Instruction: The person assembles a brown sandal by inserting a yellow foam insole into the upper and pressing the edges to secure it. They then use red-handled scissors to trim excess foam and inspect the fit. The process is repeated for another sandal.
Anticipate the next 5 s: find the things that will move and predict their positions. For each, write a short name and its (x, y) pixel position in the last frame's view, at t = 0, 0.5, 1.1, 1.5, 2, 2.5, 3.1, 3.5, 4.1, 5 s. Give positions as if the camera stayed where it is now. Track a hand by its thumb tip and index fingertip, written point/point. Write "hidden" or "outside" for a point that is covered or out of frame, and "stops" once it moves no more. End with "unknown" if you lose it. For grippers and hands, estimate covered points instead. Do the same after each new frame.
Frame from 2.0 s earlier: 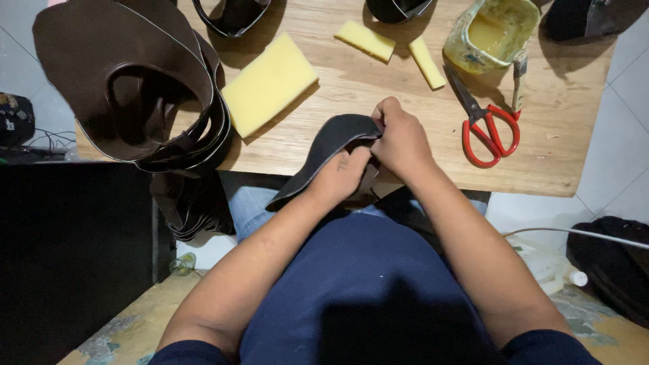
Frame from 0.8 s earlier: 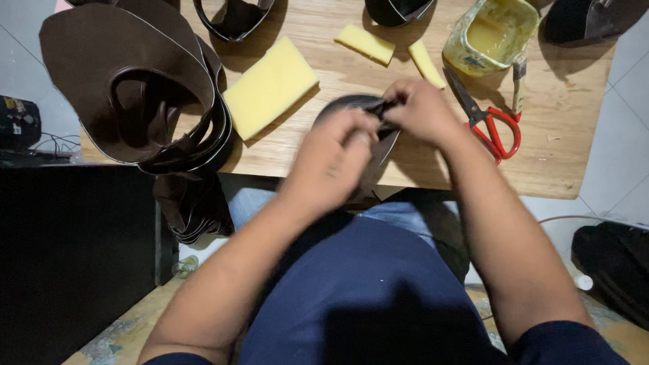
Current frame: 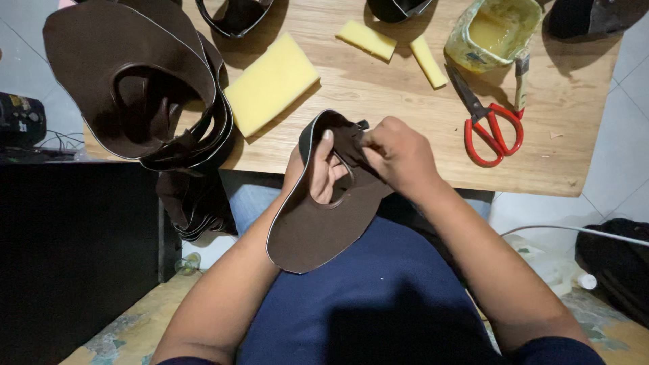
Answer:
brown and black leather shoe upper: (327, 198) (326, 198) (326, 195) (323, 199) (319, 190) (320, 189) (324, 195) (314, 167) (307, 191) (304, 187)
left hand: (329, 132)/(342, 128) (328, 135)/(333, 121) (320, 129)/(329, 125) (330, 129)/(346, 126) (346, 137)/(353, 123) (350, 146)/(358, 121) (343, 135)/(326, 140) (363, 142)/(352, 138) (362, 153)/(342, 150) (355, 147)/(351, 153)
right hand: (366, 151)/(368, 143) (348, 162)/(364, 157) (348, 157)/(359, 150) (351, 154)/(353, 150) (359, 153)/(364, 149) (362, 148)/(371, 131) (364, 150)/(371, 146) (368, 156)/(358, 146) (376, 141)/(375, 128) (363, 153)/(361, 134)

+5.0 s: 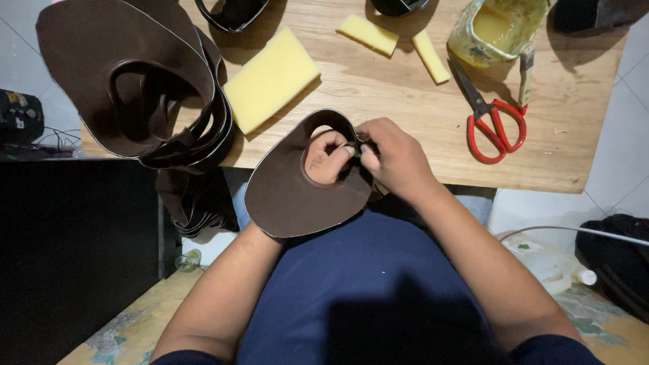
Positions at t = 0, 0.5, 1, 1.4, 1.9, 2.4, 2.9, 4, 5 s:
brown and black leather shoe upper: (304, 185) (304, 179) (297, 172) (343, 194) (296, 205) (327, 216) (333, 218) (312, 184) (324, 201)
left hand: (355, 144)/(351, 150) (354, 149)/(348, 157) (343, 126)/(337, 124) (360, 158)/(359, 164) (352, 156)/(366, 145) (346, 155)/(350, 146) (353, 153)/(354, 147) (353, 154)/(347, 135) (352, 149)/(346, 124)
right hand: (364, 149)/(362, 131) (363, 146)/(362, 131) (360, 141)/(365, 134) (364, 149)/(364, 139) (391, 144)/(385, 134) (364, 161)/(377, 158) (362, 159)/(375, 131) (364, 155)/(374, 148) (353, 164)/(350, 144)

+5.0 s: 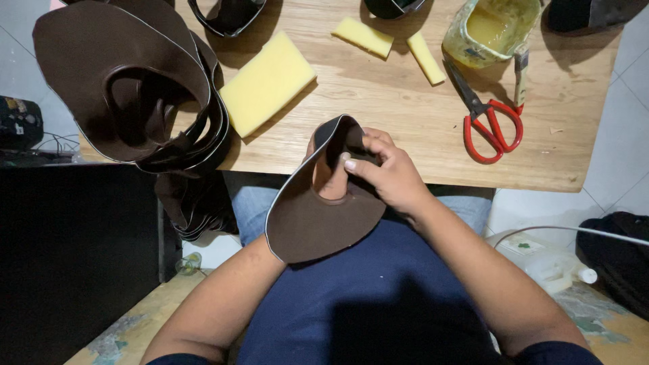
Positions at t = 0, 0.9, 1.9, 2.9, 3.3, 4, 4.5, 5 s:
brown and black leather shoe upper: (322, 203) (248, 167) (261, 196) (284, 177) (308, 197) (263, 152) (301, 194) (319, 209)
red-handled scissors: (482, 114) (478, 110) (416, 190) (400, 191) (406, 192) (422, 158) (416, 117) (416, 117)
left hand: (349, 151)/(343, 126) (329, 170)/(339, 126) (326, 162)/(311, 107) (341, 172)/(335, 136) (343, 168)/(338, 140) (324, 155)/(335, 142) (343, 159)/(355, 149) (357, 193)/(346, 153)
right hand: (350, 166)/(347, 146) (485, 133)/(494, 119) (435, 205)/(425, 193) (412, 191)/(406, 199) (418, 194)/(417, 203) (434, 168)/(438, 161) (391, 137)/(396, 122) (354, 160)/(360, 156)

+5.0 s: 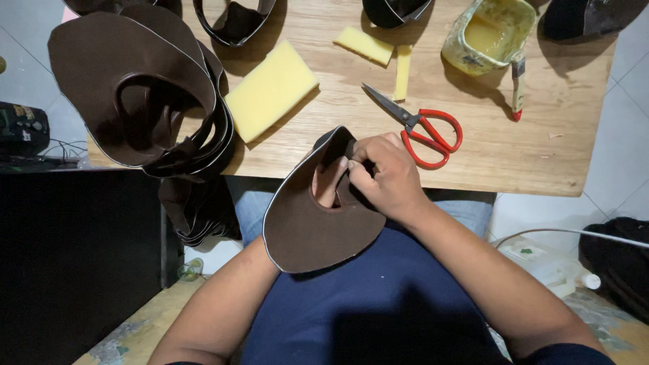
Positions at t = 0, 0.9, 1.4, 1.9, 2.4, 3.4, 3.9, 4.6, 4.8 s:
brown and black leather shoe upper: (320, 213) (303, 190) (294, 168) (295, 159) (301, 163) (339, 206) (321, 226) (332, 220) (332, 217)
left hand: (358, 197)/(348, 157) (352, 159)/(342, 149) (340, 143)/(339, 149) (340, 139)/(336, 146) (351, 145)/(342, 155) (352, 171)/(357, 165) (345, 159)/(353, 159) (342, 149)/(349, 157) (345, 151)/(348, 155)
right hand: (355, 165)/(361, 161) (362, 162)/(359, 155) (362, 149)/(368, 134) (359, 144)/(354, 132) (355, 133)/(354, 127) (358, 153)/(368, 152) (351, 181)/(357, 151) (359, 168)/(364, 168) (360, 169)/(359, 166)

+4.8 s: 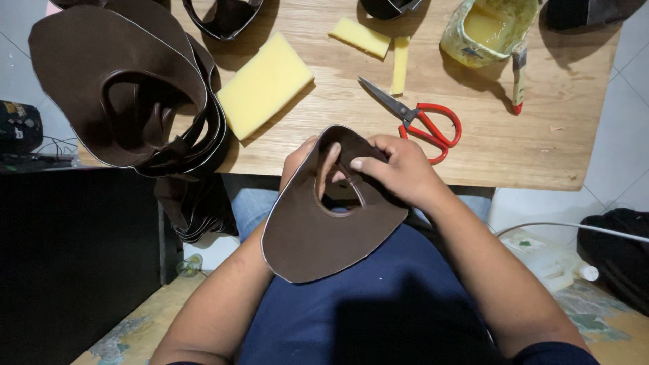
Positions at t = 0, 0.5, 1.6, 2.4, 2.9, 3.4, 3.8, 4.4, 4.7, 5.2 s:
brown and black leather shoe upper: (330, 215) (320, 208) (346, 223) (352, 232) (347, 230) (333, 224) (325, 208) (335, 218) (342, 207) (334, 207)
left hand: (341, 148)/(344, 151) (360, 197)/(339, 148) (347, 149)/(345, 150) (356, 160)/(354, 148) (352, 158)/(346, 146) (356, 159)/(351, 136) (352, 167)/(356, 139) (348, 158)/(348, 148) (348, 157)/(346, 146) (352, 158)/(349, 164)
right hand: (357, 165)/(357, 162) (356, 158)/(357, 152) (363, 164)/(367, 138) (362, 166)/(362, 164) (370, 161)/(366, 168) (365, 164)/(362, 168) (368, 169)/(379, 154) (363, 172)/(373, 165) (363, 179)/(369, 171) (364, 177)/(373, 168)

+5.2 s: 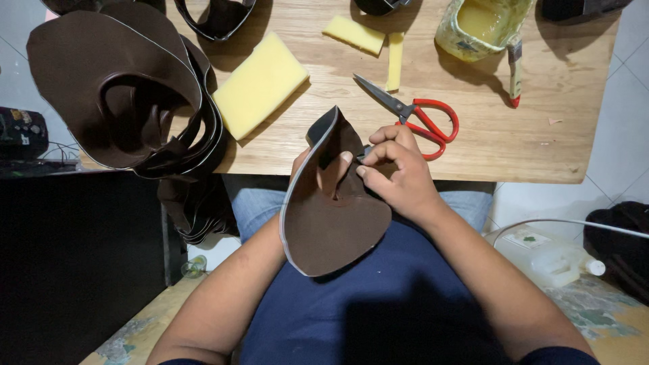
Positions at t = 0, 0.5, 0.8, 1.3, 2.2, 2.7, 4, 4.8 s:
brown and black leather shoe upper: (333, 205) (359, 209) (384, 183) (409, 118) (376, 98) (409, 89) (391, 132) (311, 204)
left hand: (349, 156)/(347, 161) (358, 167)/(359, 158) (352, 157)/(358, 146) (356, 139)/(358, 122) (347, 136)/(352, 135) (352, 153)/(348, 122) (327, 157)/(335, 135) (351, 161)/(358, 143)
right hand: (362, 174)/(371, 164) (372, 161)/(374, 153) (371, 167)/(371, 146) (393, 122)/(380, 119) (376, 134)/(378, 116) (376, 131)/(383, 129) (385, 139)/(390, 146) (367, 153)/(366, 148)

